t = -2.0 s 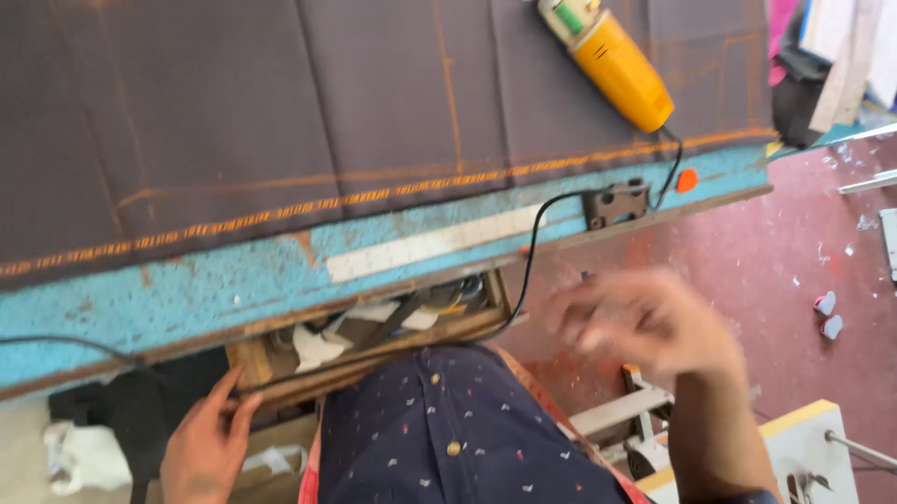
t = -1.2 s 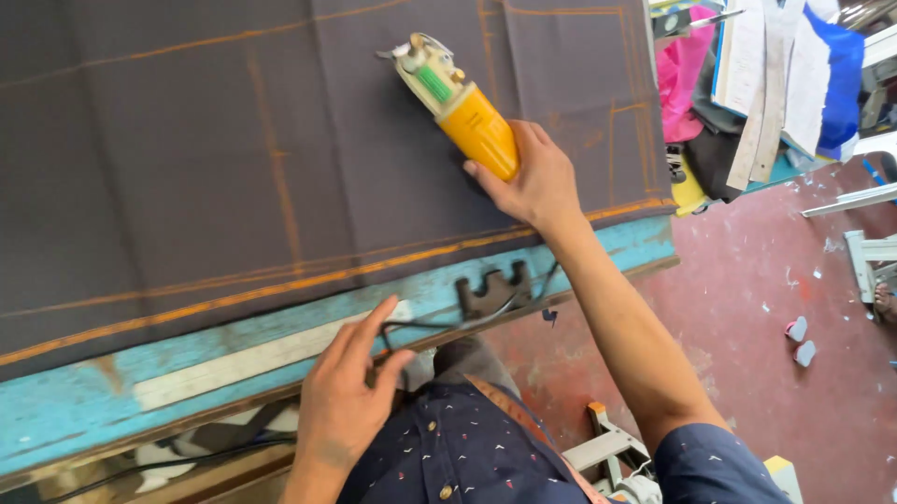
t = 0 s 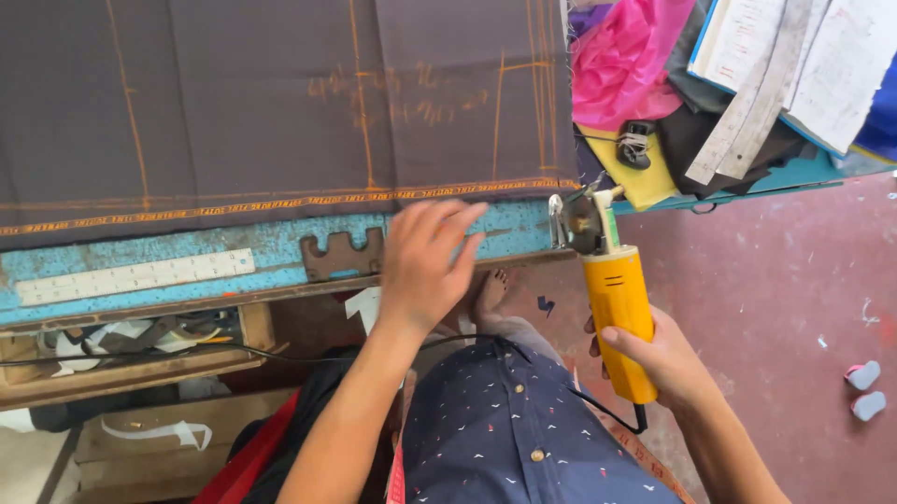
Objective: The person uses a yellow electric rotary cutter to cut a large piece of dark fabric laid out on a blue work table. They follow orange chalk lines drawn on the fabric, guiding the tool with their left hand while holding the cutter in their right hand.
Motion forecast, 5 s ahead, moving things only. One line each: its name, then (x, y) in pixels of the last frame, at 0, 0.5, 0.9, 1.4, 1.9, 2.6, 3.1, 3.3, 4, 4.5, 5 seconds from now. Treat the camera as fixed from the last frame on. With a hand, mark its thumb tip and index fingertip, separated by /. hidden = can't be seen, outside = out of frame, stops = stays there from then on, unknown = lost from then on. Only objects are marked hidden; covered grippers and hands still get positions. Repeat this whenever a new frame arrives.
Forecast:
yellow electric rotary cutter: (614, 286) (605, 264) (650, 228) (684, 198) (691, 201) (684, 203) (679, 199) (689, 215) (667, 265) (598, 288) (575, 274)
large dark fabric with orange chalk lines: (280, 101) (280, 101) (280, 101) (280, 101) (280, 101) (280, 101) (280, 101) (280, 101) (280, 101) (254, 28) (278, 60)
left hand: (480, 235)/(485, 208) (563, 153)/(602, 147) (594, 165)/(654, 145) (635, 140)/(687, 109) (639, 139)/(675, 121) (630, 134)/(665, 118) (620, 127)/(659, 111) (593, 116)/(648, 77) (517, 186)/(509, 180) stops
right hand: (596, 325)/(592, 311) (593, 326)/(614, 297) (625, 287)/(661, 249) (640, 261)/(703, 227) (655, 255)/(720, 223) (651, 259)/(716, 221) (649, 255)/(710, 216) (635, 253)/(652, 247) (644, 299)/(628, 290) (582, 344)/(584, 326) (560, 326)/(574, 312)

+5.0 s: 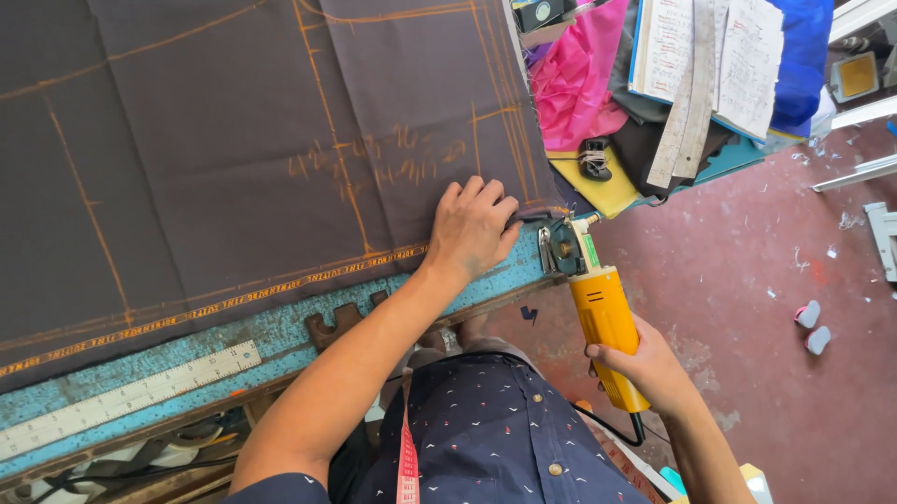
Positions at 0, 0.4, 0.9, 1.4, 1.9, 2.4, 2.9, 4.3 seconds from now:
yellow electric rotary cutter: (600, 302) (599, 294) (600, 294) (634, 300) (643, 268) (415, 278) (555, 225) (689, 197)
large dark fabric with orange chalk lines: (252, 140) (255, 155) (254, 163) (247, 161) (165, 204) (165, 204) (165, 204) (190, 51)
left hand: (518, 221)/(502, 216) (516, 236)/(508, 210) (516, 220)/(510, 214) (522, 228)/(512, 213) (503, 267)/(488, 237) (340, 425)/(335, 401) (319, 289)/(318, 267) outside
right hand: (586, 350)/(591, 332) (586, 344)/(592, 323) (578, 343)/(587, 328) (623, 347)/(616, 324) (614, 326)/(613, 286) (421, 358)/(426, 292) (546, 305)/(537, 251) (669, 235)/(654, 222)

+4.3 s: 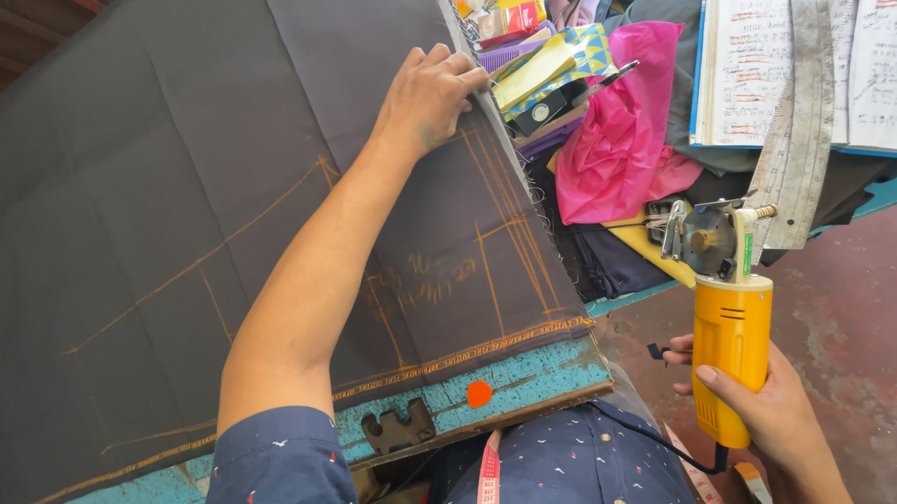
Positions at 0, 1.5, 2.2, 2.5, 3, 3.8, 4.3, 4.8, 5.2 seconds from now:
yellow electric rotary cutter: (732, 311) (673, 334) (602, 365) (606, 365) (608, 353) (605, 362) (607, 361) (618, 361) (702, 381)
large dark fabric with orange chalk lines: (259, 231) (281, 268) (281, 268) (281, 268) (281, 268) (281, 268) (281, 268) (281, 268) (318, 242)
right hand: (696, 366)/(690, 337) (656, 396)/(659, 357) (593, 425)/(605, 385) (593, 421)/(608, 381) (597, 416)/(609, 384) (586, 413)/(609, 381) (592, 417)/(610, 369) (610, 429)/(615, 390) (671, 437)/(671, 404)

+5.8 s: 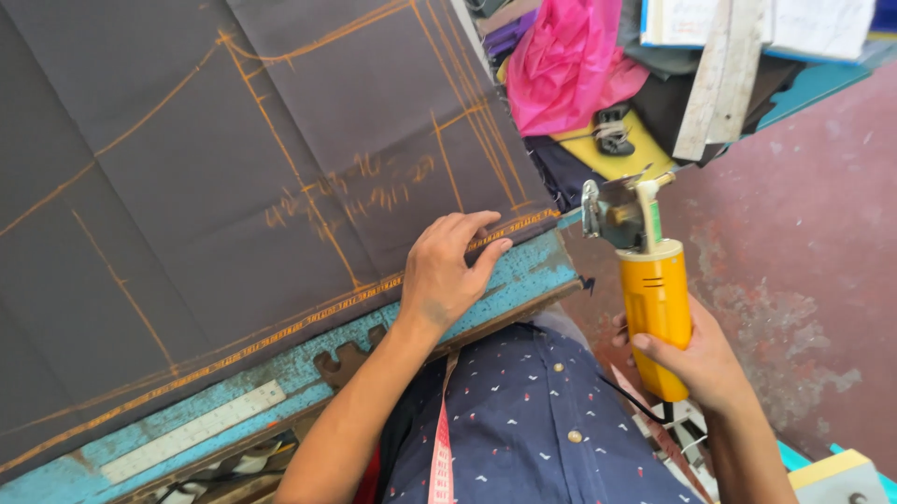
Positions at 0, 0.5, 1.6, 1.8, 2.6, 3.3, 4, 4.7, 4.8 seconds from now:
yellow electric rotary cutter: (652, 280) (632, 261) (609, 323) (611, 313) (599, 291) (594, 282) (586, 262) (564, 225) (560, 216)
large dark fabric with orange chalk lines: (238, 168) (238, 168) (284, 195) (292, 204) (307, 226) (302, 228) (286, 221) stops
left hand: (506, 241)/(497, 220) (556, 271)/(570, 227) (509, 256)/(497, 238) (498, 240)/(491, 241) (501, 247)/(495, 238) (509, 251)/(495, 233) (477, 198)/(462, 165) stops
right hand: (633, 338)/(637, 301) (632, 325)/(672, 272) (603, 383)/(609, 345) (604, 373)/(610, 338) (582, 354)/(599, 316) (569, 344)/(589, 311) (573, 322)/(587, 292) (538, 288)/(564, 254) (535, 280)/(562, 244)

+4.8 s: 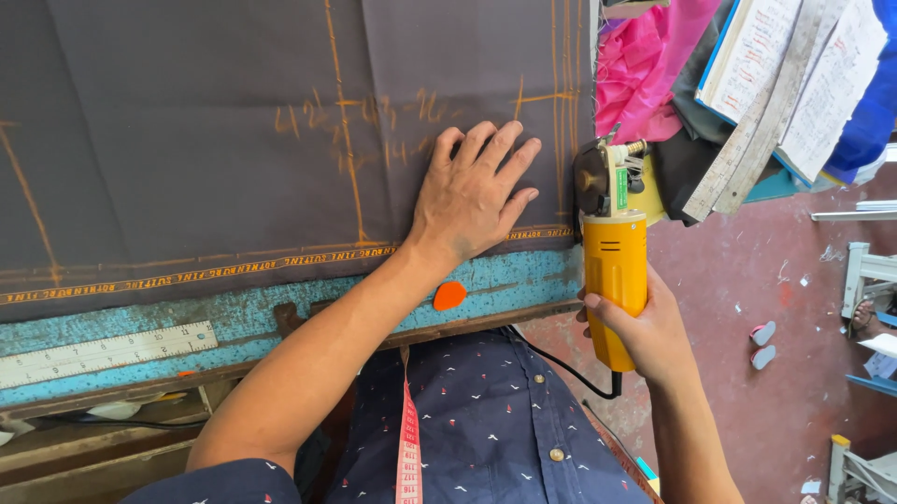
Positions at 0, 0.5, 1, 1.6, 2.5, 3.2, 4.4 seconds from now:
yellow electric rotary cutter: (614, 241) (620, 202) (620, 157) (618, 95) (622, 17) (632, 79) (803, 105)
large dark fabric with orange chalk lines: (280, 137) (280, 137) (280, 137) (280, 137) (280, 137) (280, 137) outside
left hand: (533, 189)/(536, 144) (530, 108)/(529, 58) (529, 105)/(528, 52) (529, 109)/(531, 55) (528, 108)/(531, 54) (527, 112)/(528, 56) outside
right hand: (575, 297)/(596, 266) (591, 262)/(601, 238) (593, 218)/(603, 196) (571, 157)/(597, 132) (570, 84)/(595, 69) (590, 152)/(604, 116) (800, 158)/(753, 151)

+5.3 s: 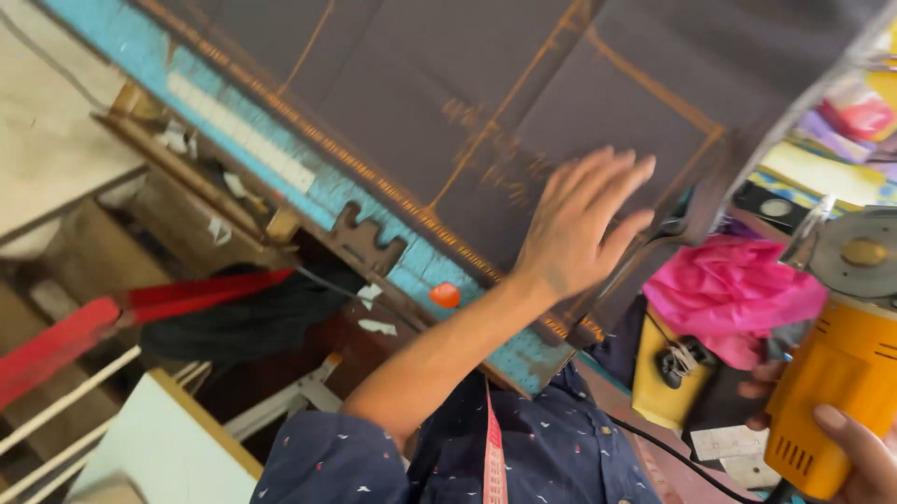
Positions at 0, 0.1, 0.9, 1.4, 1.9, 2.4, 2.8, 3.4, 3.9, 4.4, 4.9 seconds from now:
yellow electric rotary cutter: (844, 336) (828, 345) (777, 414) (851, 322) (777, 326) (707, 393) (687, 397) (695, 392) (689, 386) (674, 385) (660, 379)
large dark fabric with orange chalk lines: (505, 98) (505, 98) (505, 98) (505, 98) (505, 98) (505, 98) (505, 98) (492, 221) (477, 226) (475, 234) (482, 234)
left hand: (646, 222)/(650, 171) (591, 281)/(591, 251) (621, 312)/(615, 283) (604, 161)/(586, 167) (584, 127)/(568, 146) outside (543, 287)/(544, 284) (523, 330)/(527, 333) (524, 332)/(519, 332) (523, 350)/(502, 335) (509, 335)/(514, 331)
right hand: (819, 407)/(791, 358) (800, 409)/(775, 356) (753, 473)/(737, 438) (830, 393)/(811, 352) (772, 400)/(746, 365) (696, 455)/(685, 413) (687, 462)/(679, 408) (703, 468)/(701, 417) (702, 462)/(711, 428) (679, 457)/(690, 422) (666, 450)/(676, 414)

